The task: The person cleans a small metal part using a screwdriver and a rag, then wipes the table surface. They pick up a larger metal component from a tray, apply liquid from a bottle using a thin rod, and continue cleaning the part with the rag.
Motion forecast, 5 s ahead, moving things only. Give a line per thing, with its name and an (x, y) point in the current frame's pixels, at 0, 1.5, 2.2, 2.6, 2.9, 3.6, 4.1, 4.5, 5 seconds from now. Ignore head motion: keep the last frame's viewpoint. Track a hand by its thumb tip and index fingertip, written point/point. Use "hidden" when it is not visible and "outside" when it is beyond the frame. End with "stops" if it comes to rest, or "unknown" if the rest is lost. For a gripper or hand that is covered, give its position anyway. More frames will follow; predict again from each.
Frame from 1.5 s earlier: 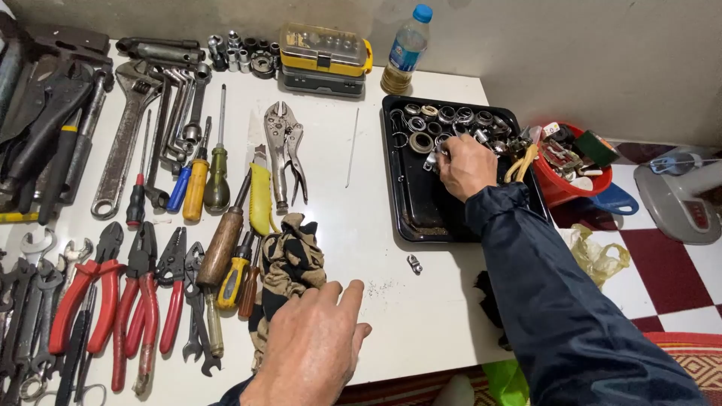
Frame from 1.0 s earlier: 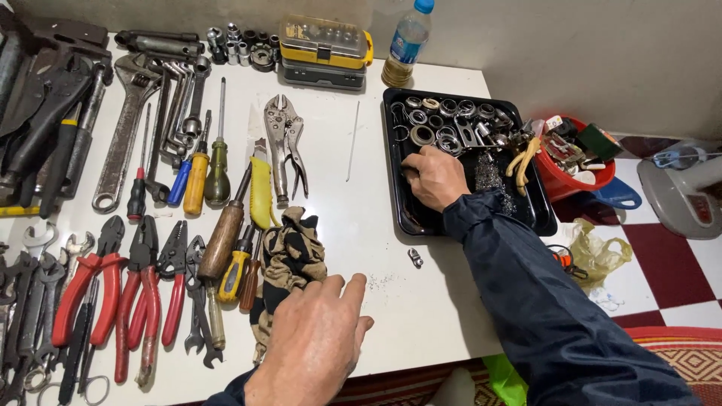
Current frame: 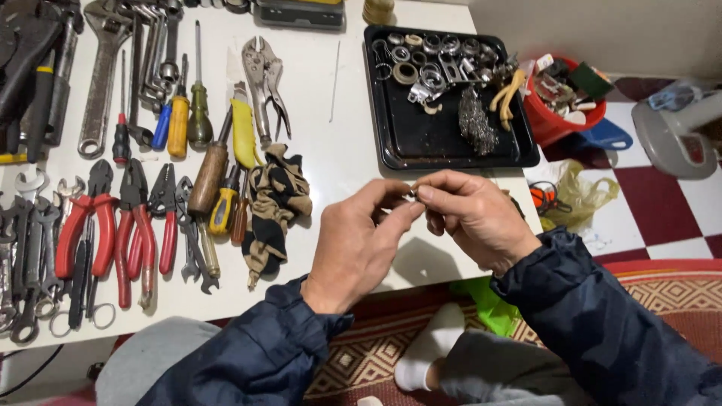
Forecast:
small chrome metal clamp: hidden (416, 198) (439, 211) (433, 212) (426, 218) (432, 219) (436, 222) (437, 227) (432, 230)
tiny metal screw: (412, 195) (393, 200) (417, 219) hidden hidden hidden hidden hidden hidden
left hand: (415, 209)/(415, 196) (395, 209)/(386, 200) (422, 227)/(410, 218) (420, 228)/(410, 226) (412, 222)/(400, 219) (421, 227)/(411, 219) (429, 231)/(422, 220) (427, 234)/(420, 221) (436, 233)/(422, 220)
right hand: (426, 193)/(417, 191) (413, 208)/(421, 195) (433, 226)/(438, 203) (433, 216)/(436, 198) (428, 227)/(428, 210) (428, 224)/(432, 209) (435, 224)/(436, 213) (436, 229)/(429, 221) (435, 231)/(425, 221)

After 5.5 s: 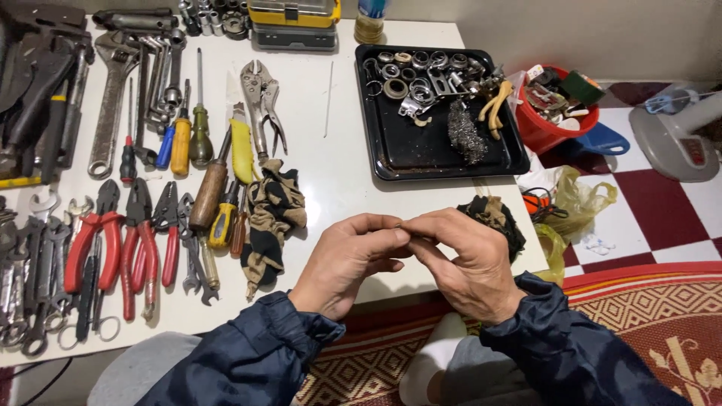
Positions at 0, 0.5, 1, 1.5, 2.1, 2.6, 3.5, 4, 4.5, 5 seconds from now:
left hand: (409, 234)/(403, 229) (408, 234)/(400, 228) (409, 227)/(407, 215) (412, 227)/(405, 215) (414, 229)/(410, 216) stops
right hand: (410, 231)/(397, 227) (410, 234)/(404, 230) (416, 229)/(411, 219) (423, 226)/(419, 217) (423, 231)/(419, 219) (423, 238)/(424, 220) (425, 233)/(426, 214) (424, 232)/(424, 216) (422, 234)/(424, 217) (423, 232)/(421, 223)

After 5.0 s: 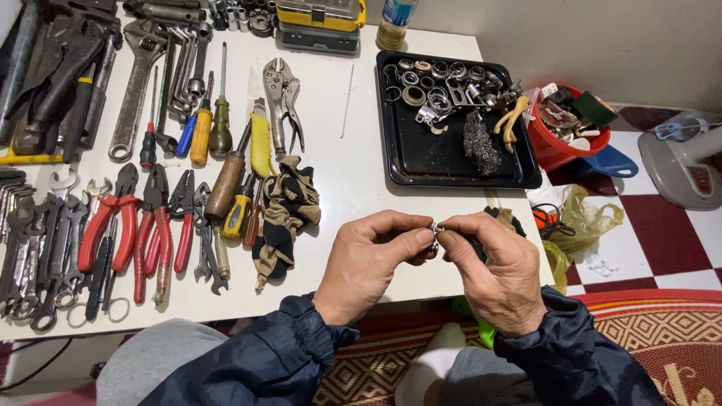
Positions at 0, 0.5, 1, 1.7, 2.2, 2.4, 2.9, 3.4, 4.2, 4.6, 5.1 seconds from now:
small chrome metal clamp: (434, 233) (435, 234) (424, 236) (229, 166) (46, 171) (30, 178) outside (114, 208) (131, 199) (141, 194) (178, 189)
wooden-handled screwdriver: (232, 169) (232, 169) (232, 169) (232, 169) (232, 169) (232, 169) (232, 169) hidden hidden (267, 199) (377, 260)
tan and black patterned rag: (287, 213) (287, 213) (287, 213) (287, 213) (275, 208) (274, 211) (259, 231) stops
left hand: (425, 239)/(431, 226) (421, 238)/(427, 226) (407, 245)/(415, 235) (208, 167)/(222, 147) (13, 177)/(28, 150) outside/(6, 156) outside (81, 205)/(104, 180) (102, 196)/(128, 180) (111, 195)/(134, 170) (154, 191)/(173, 164)
right hand: (442, 239)/(441, 230) (446, 239)/(445, 226) (439, 240)/(437, 231) (274, 269)/(278, 220) (291, 244)/(274, 225) (265, 259)/(272, 224) (180, 238)/(182, 209) (214, 201)/(219, 171) (203, 178)/(236, 152) (294, 237)/(268, 192) (400, 304)/(377, 249)

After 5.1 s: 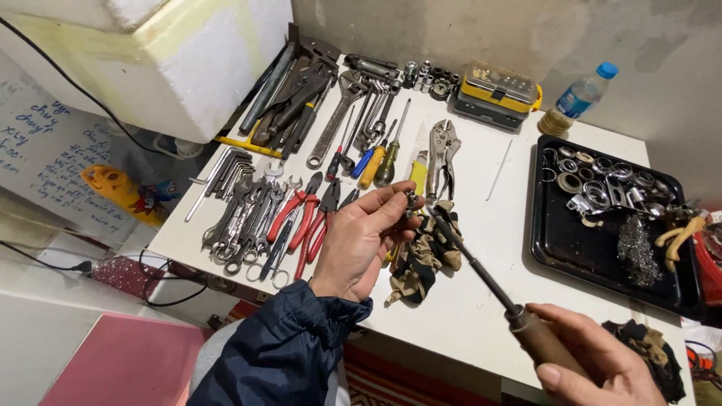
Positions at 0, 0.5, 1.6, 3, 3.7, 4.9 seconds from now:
small chrome metal clamp: (412, 204) (429, 212) (443, 213) (444, 214) (442, 215) (450, 214)
wooden-handled screwdriver: (523, 324) (528, 329) (547, 341) (574, 327) stops
left hand: (399, 201)/(412, 185) (416, 208)/(428, 193) (435, 220)/(444, 196) (435, 220)/(442, 197) (430, 218)/(442, 201) (438, 222)/(445, 196)
right hand: (547, 377)/(530, 313) (545, 378)/(533, 317) (589, 368)/(535, 345) (586, 364)/(613, 341) (586, 374)/(617, 335) (577, 371)/(576, 337)

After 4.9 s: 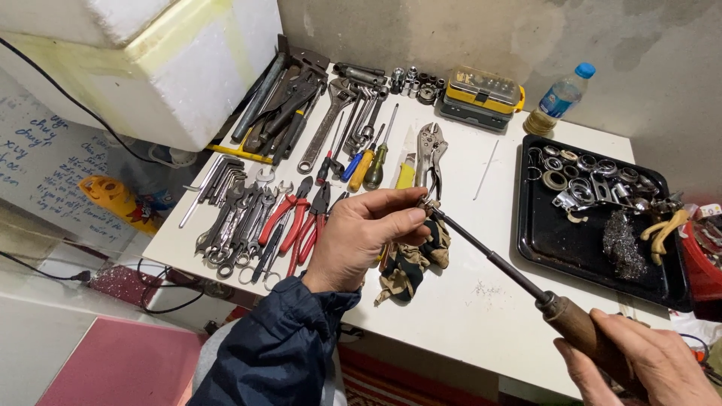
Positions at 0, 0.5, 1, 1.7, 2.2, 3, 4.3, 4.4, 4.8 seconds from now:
small chrome metal clamp: (430, 209) (429, 211) (428, 213) (440, 218) (447, 225) (448, 220) (452, 223) stops
wooden-handled screwdriver: (557, 311) (553, 314) (527, 327) (545, 322) (548, 331) (539, 340) (567, 332) (565, 332) (540, 351)
left hand: (417, 216)/(424, 192) (416, 216)/(425, 195) (421, 220)/(430, 204) (435, 233)/(440, 213) (440, 233)/(447, 217) (439, 227)/(449, 211) stops
right hand: (565, 360)/(563, 326) (569, 366)/(582, 305) (538, 359)/(530, 318) (538, 344)/(549, 309) (532, 351)/(540, 312) (525, 358)/(535, 323) (550, 343)/(576, 314) (549, 350)/(568, 316) (544, 358)/(527, 335)

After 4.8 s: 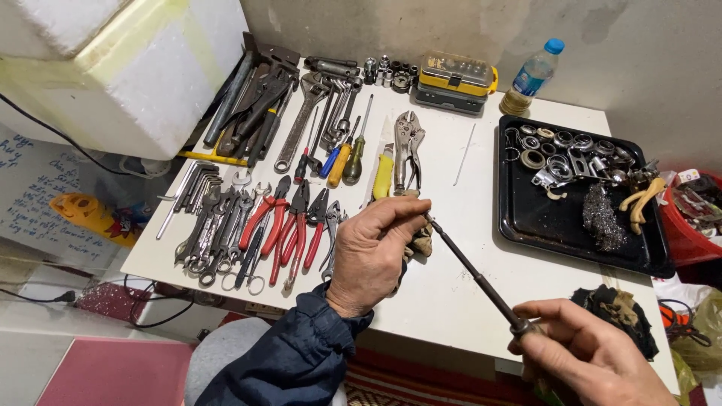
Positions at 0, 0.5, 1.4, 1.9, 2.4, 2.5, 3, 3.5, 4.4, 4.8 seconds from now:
left hand: (416, 224)/(427, 205) (419, 225)/(430, 207) (418, 225)/(430, 208) (417, 223)/(427, 204) (410, 220)/(420, 198) (410, 220)/(419, 199) (410, 221)/(419, 200) (409, 220)/(418, 199) (407, 217)/(418, 199) (402, 215)/(416, 200)
right hand: (530, 339)/(513, 318) (519, 343)/(508, 324) (517, 358)/(512, 349) (517, 364)/(514, 345) (523, 371)/(527, 349) (536, 357)/(528, 364) (554, 359)/(517, 356) (551, 353)/(515, 349) (542, 353)/(519, 354) (541, 360)/(521, 338)

